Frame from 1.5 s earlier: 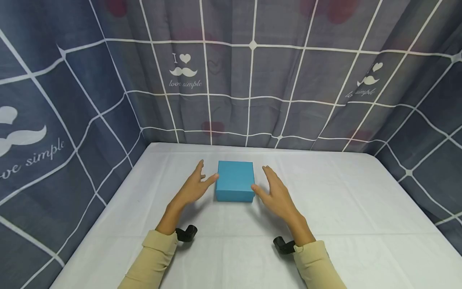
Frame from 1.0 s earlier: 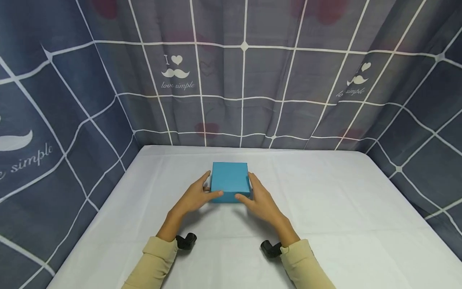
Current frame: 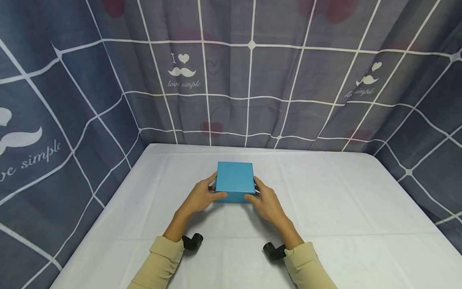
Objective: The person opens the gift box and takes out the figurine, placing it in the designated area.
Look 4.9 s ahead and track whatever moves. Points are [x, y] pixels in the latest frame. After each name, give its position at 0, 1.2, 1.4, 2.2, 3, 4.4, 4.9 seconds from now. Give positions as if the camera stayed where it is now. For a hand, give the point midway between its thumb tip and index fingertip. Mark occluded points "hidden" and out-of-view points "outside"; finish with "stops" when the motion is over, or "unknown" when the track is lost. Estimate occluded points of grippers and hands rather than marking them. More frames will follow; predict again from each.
blue gift box lid: [235, 178] [230, 166] [222, 165] [204, 176] [198, 177] [182, 188] [182, 187]
left hand: [220, 182] [213, 171] [207, 171] [198, 191] [198, 179] [166, 193] [175, 187]
right hand: [247, 186] [243, 173] [234, 169] [200, 183] [200, 179] [226, 170] [227, 171]

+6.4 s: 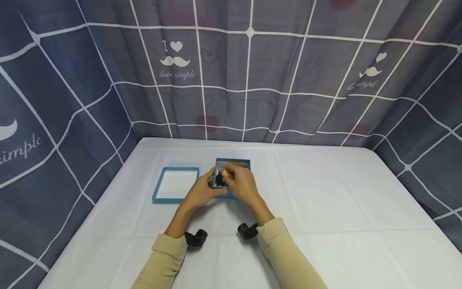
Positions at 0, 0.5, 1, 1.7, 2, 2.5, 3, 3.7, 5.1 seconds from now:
red figurine with yellow top: hidden hidden [228, 178] [228, 177] [230, 172] [230, 173] [231, 168] [235, 167] [261, 166]
right hand: [220, 175] [223, 171] [226, 169] [228, 170] [224, 170] [221, 173] [226, 168] [233, 163] [256, 164]

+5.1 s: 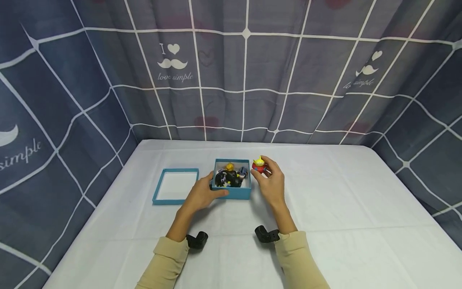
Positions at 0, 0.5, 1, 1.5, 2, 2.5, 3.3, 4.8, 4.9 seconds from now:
right hand: [255, 164] [260, 168] [260, 171] [260, 172] [260, 171] [260, 171] [261, 172] [264, 166] [261, 165]

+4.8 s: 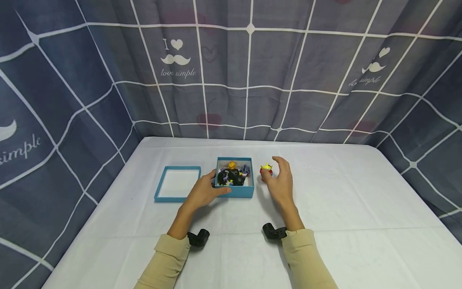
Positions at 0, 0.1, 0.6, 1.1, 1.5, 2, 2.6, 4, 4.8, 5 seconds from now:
black-eared purple figurine: [223, 177] [223, 177] [223, 177] [223, 177] [223, 177] [223, 176] [224, 177] [224, 175] [227, 171] [229, 169]
right hand: [267, 164] [265, 163] [245, 167] [231, 173] [222, 170] [218, 173] [217, 177] [218, 176] [220, 168] [223, 166]

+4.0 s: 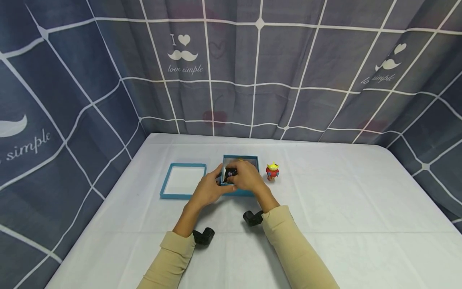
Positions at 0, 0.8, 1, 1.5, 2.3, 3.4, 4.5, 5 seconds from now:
black-eared purple figurine: [230, 173] [233, 170] [235, 168] [236, 165] [238, 161] [249, 164] [267, 157] [281, 157]
right hand: [224, 174] [226, 166] [229, 164] [229, 164] [235, 158] [247, 161] [266, 153] [282, 152]

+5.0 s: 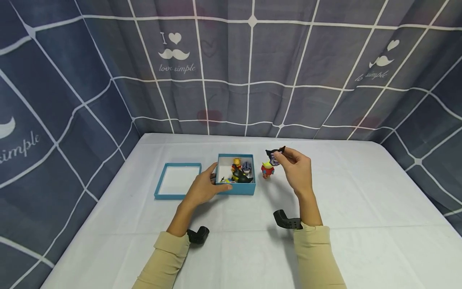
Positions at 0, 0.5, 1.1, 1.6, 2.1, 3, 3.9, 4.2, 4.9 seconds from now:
black-eared purple figurine: [276, 157] [290, 159] [285, 169] stops
right hand: [276, 151] [292, 155] [288, 165] [287, 167] [288, 168] [295, 159] [241, 166] [233, 168] [227, 169]

